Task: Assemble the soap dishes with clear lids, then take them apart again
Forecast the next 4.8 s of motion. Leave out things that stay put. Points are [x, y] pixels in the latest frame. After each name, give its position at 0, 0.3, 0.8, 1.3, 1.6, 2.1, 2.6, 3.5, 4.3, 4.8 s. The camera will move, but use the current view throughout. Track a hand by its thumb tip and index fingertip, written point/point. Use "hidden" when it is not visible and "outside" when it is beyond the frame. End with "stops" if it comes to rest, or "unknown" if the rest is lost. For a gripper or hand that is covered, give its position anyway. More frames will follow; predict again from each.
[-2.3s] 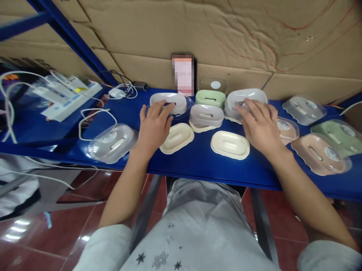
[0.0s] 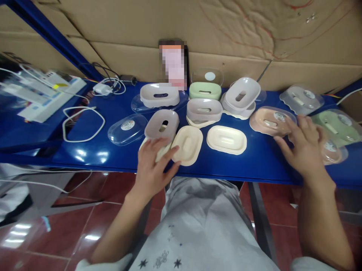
peach slotted soap tray: [272, 123] [272, 123] [265, 124] [281, 122] stops
clear lid with round sticker: [275, 119] [278, 115] [280, 105] [280, 105] [280, 105] [280, 105] hidden hidden hidden hidden
peach slotted soap tray: [329, 151] [329, 151] [329, 151] [307, 147] [301, 145] [294, 131] [243, 135] stops
clear lid with round sticker: [332, 150] [332, 150] [332, 150] [316, 146] [309, 141] [308, 138] [306, 135] stops
cream soap dish base: hidden hidden hidden hidden hidden [278, 148] [282, 155] stops
green slotted soap tray: [336, 128] [336, 128] [336, 128] [336, 128] [336, 128] [336, 128] [331, 127] [274, 107] [263, 110] [263, 110]
clear lid with round sticker: [340, 123] [340, 123] [340, 123] [340, 123] [340, 123] [340, 123] [336, 123] [290, 97] [276, 98] [276, 98]
clear lid with round sticker: [304, 97] [304, 97] [304, 97] [304, 97] [304, 97] [304, 97] [304, 97] hidden hidden [333, 109]
left hand: [176, 159]/[179, 148] [187, 162]/[192, 156] [182, 161]/[189, 158] stops
right hand: [277, 137]/[286, 119] [285, 118]/[286, 110] [266, 132]/[264, 122] [310, 147]/[317, 132] [299, 145]/[305, 138] [291, 145]/[294, 136] [332, 127]/[349, 111] [285, 99]/[292, 91] unknown

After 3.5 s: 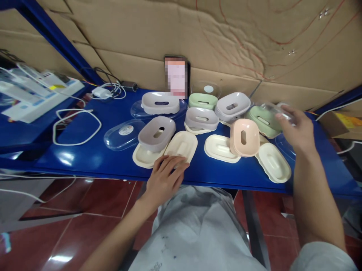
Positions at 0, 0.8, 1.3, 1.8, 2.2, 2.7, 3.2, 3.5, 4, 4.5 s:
cream soap dish base: [222, 148] [222, 148] [222, 148] [222, 148] [222, 148] [222, 148] [222, 148] [211, 150] [208, 162] [206, 175]
peach slotted soap tray: [244, 138] [244, 138] [244, 138] [244, 138] [244, 138] [244, 138] [238, 147] [225, 148] [212, 161] [208, 162]
green slotted soap tray: [266, 121] [257, 124] stops
clear lid with round sticker: [278, 114] [269, 117] stops
gray-lavender slotted soap tray: [287, 117] [287, 117] [287, 117] [286, 115] [274, 101] [273, 109] stops
cream soap dish base: hidden hidden hidden hidden [282, 118] [291, 119] stops
left hand: [180, 168]/[189, 165] [181, 168]/[189, 165] [181, 168]/[189, 165] [181, 168]/[189, 166] [182, 168]/[186, 169] [173, 168]/[185, 167] [181, 165]/[185, 157] [174, 167]/[186, 162] [197, 181]/[204, 168] [194, 178]/[198, 167]

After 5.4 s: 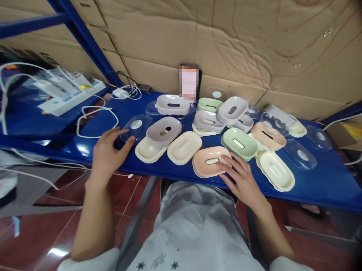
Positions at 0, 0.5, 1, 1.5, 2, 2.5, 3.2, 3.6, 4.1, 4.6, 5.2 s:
clear lid with round sticker: [136, 128] [127, 121] [215, 162] [215, 162] [211, 171] [110, 129] [116, 128] stops
peach slotted soap tray: [212, 161] [213, 162] [216, 165] [215, 164] [211, 174] [112, 132] [119, 132] stops
cream soap dish base: [276, 170] [276, 170] [276, 170] [276, 170] [276, 170] [277, 170] [228, 175] [220, 173] [214, 163] hidden hidden
green slotted soap tray: [239, 143] [239, 143] [239, 143] [239, 143] [239, 143] [239, 143] [239, 143] [243, 141] [262, 138] [216, 165] [217, 162]
left hand: [133, 137]/[129, 131] [133, 128]/[118, 124] [207, 174]/[212, 160] [209, 181]/[217, 158] [205, 191]/[211, 170] [120, 139]/[101, 127] [200, 183]/[210, 175] [209, 183]/[210, 177] [207, 174]/[206, 172] [206, 179]/[210, 170] [208, 181]/[211, 170]
right hand: [222, 176]/[217, 165] [223, 176]/[218, 165] [223, 179]/[233, 159] [224, 178]/[224, 162] [227, 184]/[234, 160] [254, 169]/[261, 154] [226, 192]/[222, 177] [245, 152]/[243, 143] [260, 152]/[258, 142] [228, 181]/[219, 175] [224, 179]/[218, 168]

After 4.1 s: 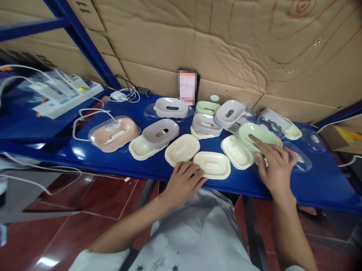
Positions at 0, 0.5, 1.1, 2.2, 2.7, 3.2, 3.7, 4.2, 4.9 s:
green slotted soap tray: [259, 140] [214, 167] [214, 165] [212, 164] [211, 166] [211, 167] [209, 171] [211, 169] [120, 97]
clear lid with round sticker: [270, 126] [270, 126] [270, 126] [270, 126] [267, 135] [212, 163] [210, 169] [211, 167] [120, 93]
left hand: [205, 177]/[204, 174] [203, 182]/[208, 172] [206, 183]/[209, 172] [204, 180]/[207, 176] [203, 180]/[203, 176] [206, 182]/[208, 168] [204, 185]/[208, 167] [205, 184]/[208, 166] [130, 108]/[103, 90]
right hand: [256, 154]/[255, 145] [226, 183]/[217, 177] [222, 181]/[215, 171] [234, 169]/[229, 156] [291, 141]/[280, 138] [226, 174]/[223, 155] [216, 187]/[212, 170] [216, 189]/[216, 166] [223, 180]/[222, 161]

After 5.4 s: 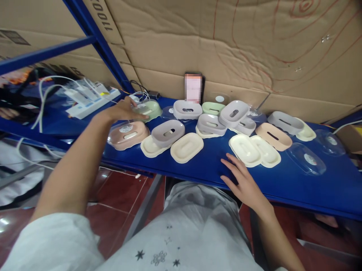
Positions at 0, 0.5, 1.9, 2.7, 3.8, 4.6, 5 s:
lavender slotted soap tray: [188, 110] [190, 110] [206, 162] [209, 161] [216, 160] [214, 162] [210, 167]
clear lid with round sticker: [173, 113] [173, 113] [173, 113] hidden [218, 156] [214, 160] [207, 165]
left hand: [152, 115]/[135, 107] [185, 120]/[186, 105] [199, 176]/[200, 158] unknown
right hand: [224, 178]/[220, 160] [223, 177]/[218, 165] [218, 179]/[209, 168] [219, 178]/[211, 168] [223, 173]/[228, 154] [222, 177]/[223, 160] [224, 163]/[216, 148]

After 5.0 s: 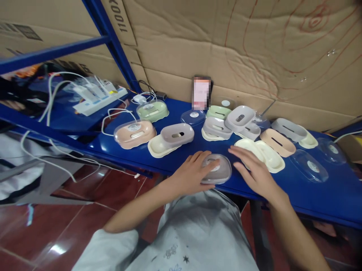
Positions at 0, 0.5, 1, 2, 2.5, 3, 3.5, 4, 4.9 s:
lavender slotted soap tray: [177, 135] [181, 136] [219, 164] [206, 163] [206, 165] [207, 169] [206, 168] [206, 168] [195, 157]
cream soap dish base: [162, 146] [163, 149] [196, 165] hidden hidden hidden hidden hidden hidden
lavender slotted soap tray: [215, 169] [124, 161] [178, 134] [175, 135] stops
clear lid with round sticker: [310, 166] [310, 166] [310, 166] [310, 166] [307, 164] [295, 166] [207, 165] [206, 165] [194, 154]
clear lid with round sticker: [215, 167] [122, 157] [178, 130] [175, 132] stops
left hand: [212, 187]/[219, 162] [134, 168]/[116, 136] [185, 141]/[180, 123] [199, 180]/[203, 166] [198, 178]/[201, 168] [197, 182]/[198, 156] [198, 182]/[198, 155] [196, 184]/[196, 156] [191, 171]/[184, 150]
right hand: [231, 165]/[224, 150] [168, 158]/[165, 151] [213, 182]/[207, 165] [220, 176]/[213, 167] [294, 173]/[307, 162] [291, 184]/[302, 169] [218, 183]/[212, 166] [215, 183]/[209, 167] [205, 129]/[195, 122]

